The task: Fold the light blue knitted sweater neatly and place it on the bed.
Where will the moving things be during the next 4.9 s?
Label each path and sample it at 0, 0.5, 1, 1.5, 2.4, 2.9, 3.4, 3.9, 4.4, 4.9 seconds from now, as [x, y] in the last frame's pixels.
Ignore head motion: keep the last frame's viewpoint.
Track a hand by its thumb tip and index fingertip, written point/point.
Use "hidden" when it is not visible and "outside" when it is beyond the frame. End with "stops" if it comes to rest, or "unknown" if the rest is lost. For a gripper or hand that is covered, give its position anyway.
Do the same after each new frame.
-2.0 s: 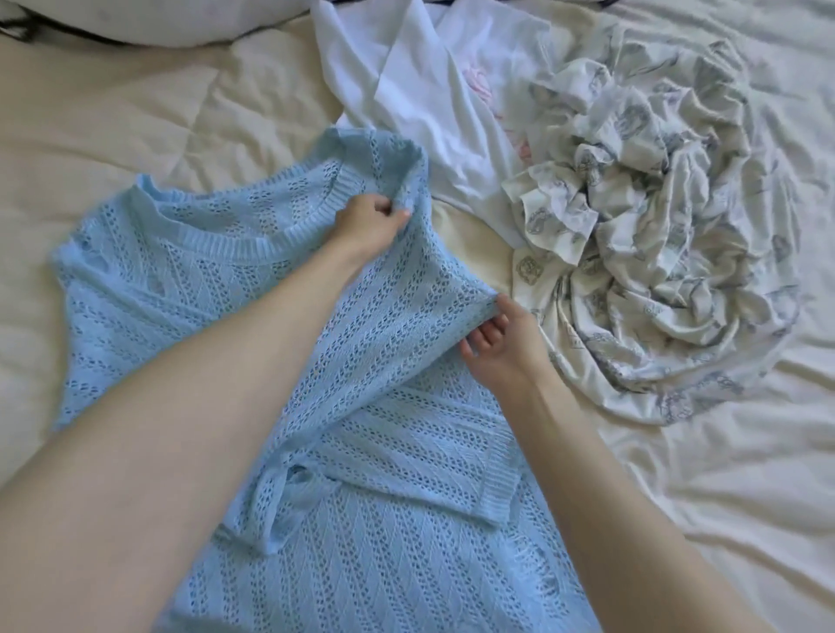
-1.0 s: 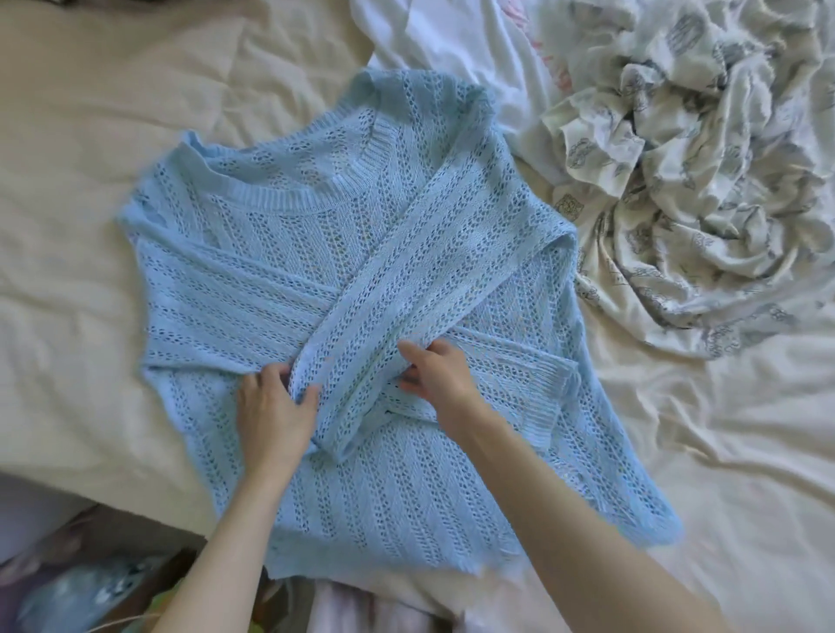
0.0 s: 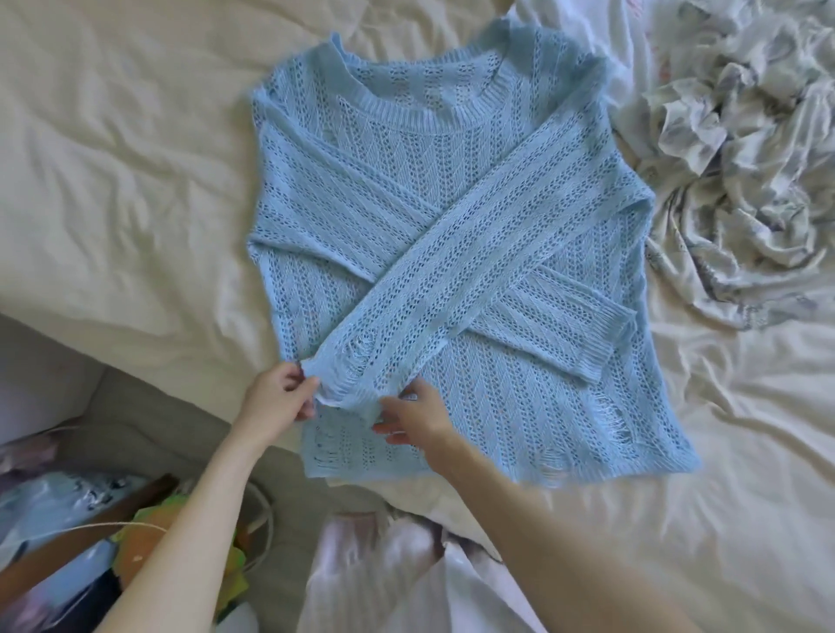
light blue knitted sweater: [457, 268] [448, 273] [466, 314] [514, 394] [566, 472] [494, 290] [467, 263] stops
left hand: [317, 379]/[316, 384] [350, 425]/[335, 417] [330, 529]/[331, 517] outside/[306, 632] [220, 556]/[210, 584] [205, 209]/[199, 220] [350, 225]/[367, 215] [409, 229]/[410, 182] [361, 220]/[354, 179] [332, 375]/[337, 388]
right hand: [381, 401]/[387, 395] [629, 384]/[656, 371] [659, 466]/[668, 467] [771, 547]/[755, 519] outside [779, 158]/[757, 153] [567, 203]/[557, 214] [522, 212]/[512, 225] [528, 198]/[533, 150] [508, 344]/[510, 299]

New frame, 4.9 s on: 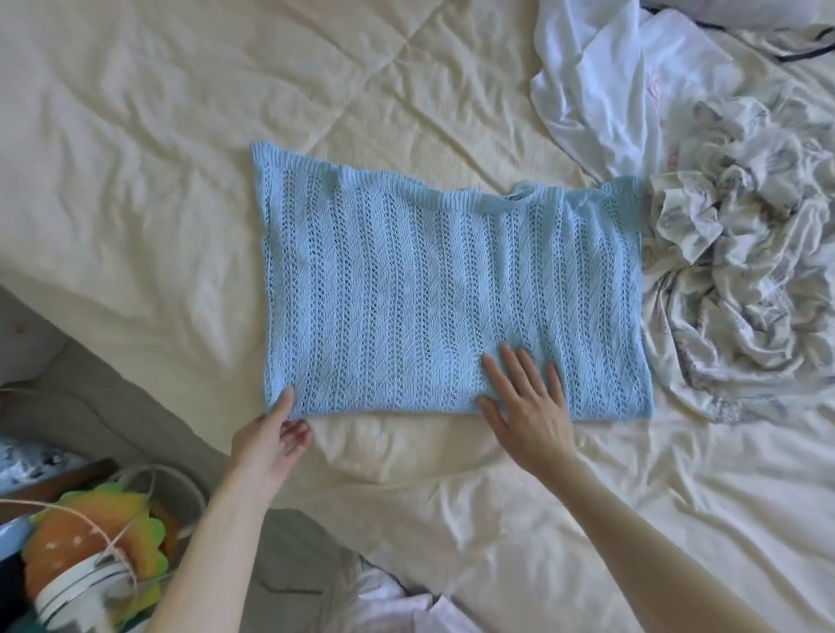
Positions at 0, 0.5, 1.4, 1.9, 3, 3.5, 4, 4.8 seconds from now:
light blue knitted sweater: [454, 300] [468, 305] [579, 311] [567, 308] [539, 404] [530, 400] [540, 418] outside
left hand: [294, 391]/[296, 406] [314, 356]/[306, 369] [501, 414]/[519, 393] [467, 408]/[506, 373] [459, 361]/[432, 354] [459, 380]/[455, 394] [448, 395]/[453, 402] outside
right hand: [479, 393]/[489, 348] [489, 414]/[477, 395] [663, 392]/[659, 383] [634, 390]/[636, 391] [635, 363]/[639, 342] [605, 362]/[601, 375] [629, 413]/[629, 416] outside

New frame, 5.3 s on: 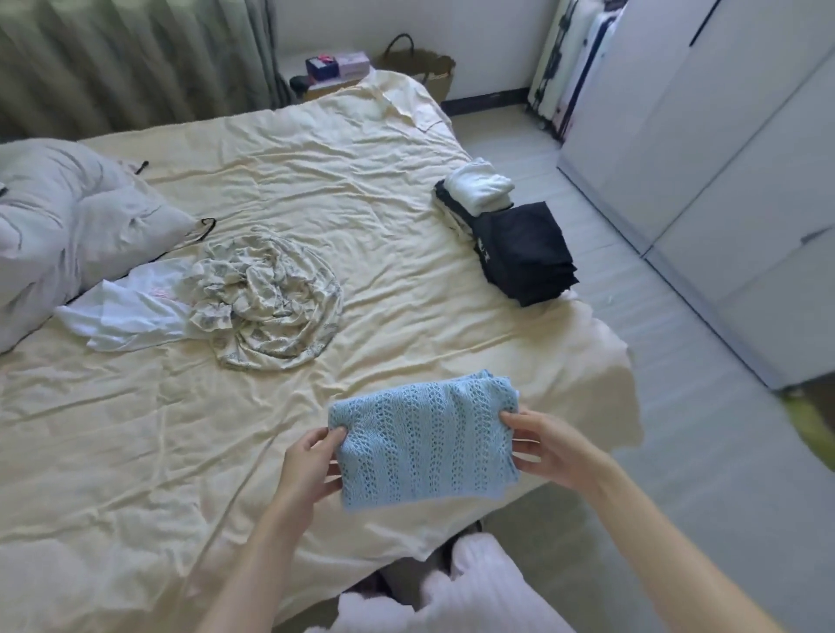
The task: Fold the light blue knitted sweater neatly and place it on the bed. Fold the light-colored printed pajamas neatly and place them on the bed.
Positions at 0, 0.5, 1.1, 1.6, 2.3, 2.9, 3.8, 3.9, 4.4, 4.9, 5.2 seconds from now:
light blue knitted sweater: [423, 440] [517, 326] [534, 235] [527, 237] [522, 249] stops
light-colored printed pajama top: [265, 300] [265, 300] [265, 300] [265, 300] [265, 300] [265, 300] [265, 300] [269, 300] [260, 304] [336, 367] [353, 383]
left hand: [344, 433]/[351, 436] [480, 280]/[477, 286] [542, 172]/[531, 174] [539, 229]/[534, 204] [524, 230]/[517, 203] [409, 343]/[383, 322] [290, 428]/[250, 401] [291, 428]/[251, 400] [267, 426]/[248, 398] [371, 425]/[380, 418] [385, 426]/[390, 415]
right hand: [496, 421]/[490, 420] [582, 322]/[580, 322] [564, 258]/[558, 261] [549, 246]/[554, 227] [549, 252]/[546, 228] [442, 322]/[429, 295] [309, 351]/[288, 323] [313, 340]/[297, 332] [313, 353]/[317, 354] [406, 401]/[424, 395] [430, 393]/[439, 399]

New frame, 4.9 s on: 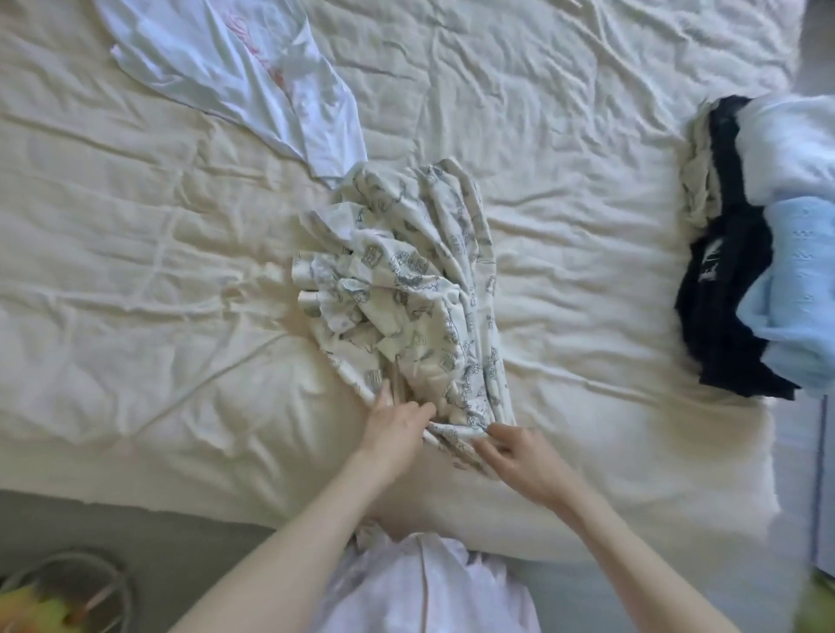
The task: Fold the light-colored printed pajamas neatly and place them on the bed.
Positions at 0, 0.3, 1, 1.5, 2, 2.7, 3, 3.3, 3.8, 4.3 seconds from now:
light-colored printed pajama top: [411, 313] [418, 343] [426, 348] [418, 353] [394, 357] [390, 362] [372, 401] [365, 404] [320, 437] [344, 424]
left hand: [410, 419]/[424, 412] [426, 439]/[440, 423] [456, 491]/[457, 500] [417, 308]/[415, 264] [330, 401]/[334, 398] [386, 388]/[387, 393] [240, 441]/[247, 433] [297, 385]/[282, 349] [232, 460]/[236, 436] [281, 407]/[270, 412]
right hand: [475, 437]/[506, 457] [508, 429]/[512, 439] [457, 390]/[473, 365] [453, 360]/[460, 374] [435, 425]/[424, 418] [422, 424]/[410, 416] [434, 372]/[446, 345] [399, 404]/[391, 401] [364, 425]/[381, 398] [368, 404]/[389, 411]

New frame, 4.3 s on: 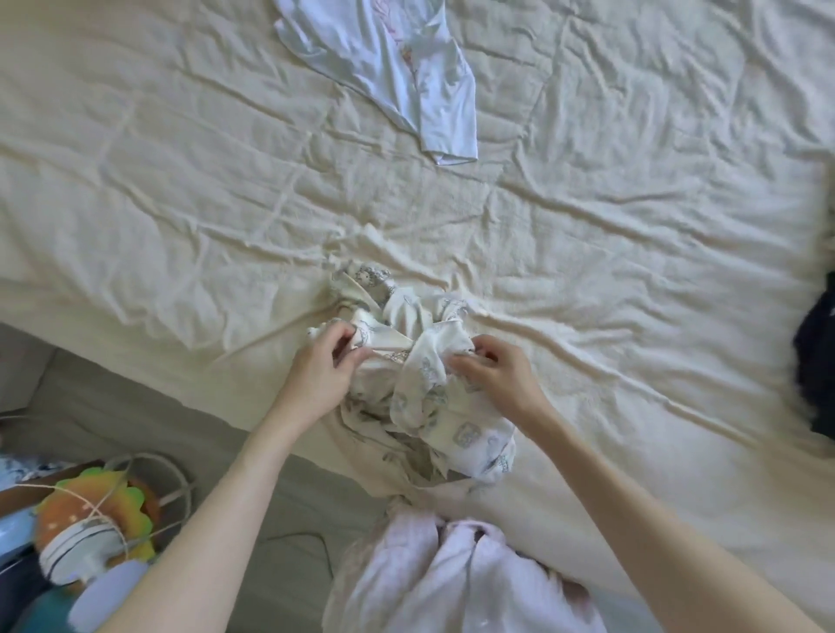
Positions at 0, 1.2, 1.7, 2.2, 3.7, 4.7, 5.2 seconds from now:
light-colored printed pajama top: [415, 378] hidden [523, 393] [499, 378] [531, 461] hidden hidden

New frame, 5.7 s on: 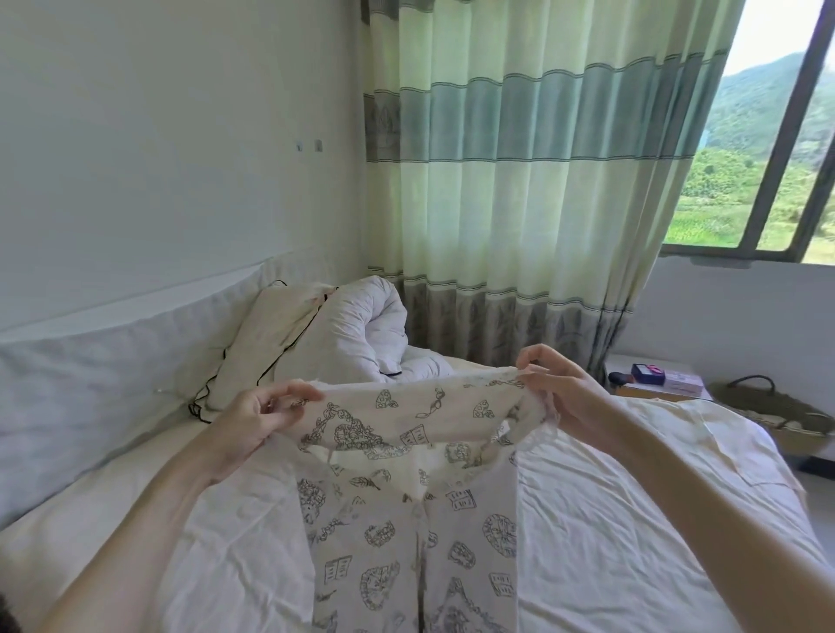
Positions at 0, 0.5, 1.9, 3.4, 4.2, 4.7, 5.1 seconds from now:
light-colored printed pajama top: [415, 502] [415, 493] [415, 458] [393, 425] [361, 435] [367, 482] [332, 553]
left hand: [304, 415]/[323, 409] [321, 391]/[323, 401] [328, 331]/[310, 324] [293, 280]/[302, 281] [264, 329]/[275, 319] [243, 328]/[252, 333] [218, 390]/[224, 391]
right hand: [514, 377]/[517, 374] [478, 376]/[478, 381] [475, 311]/[479, 322] [461, 274]/[464, 273] [445, 287]/[437, 299] [460, 328]/[436, 340] [413, 381]/[428, 381]

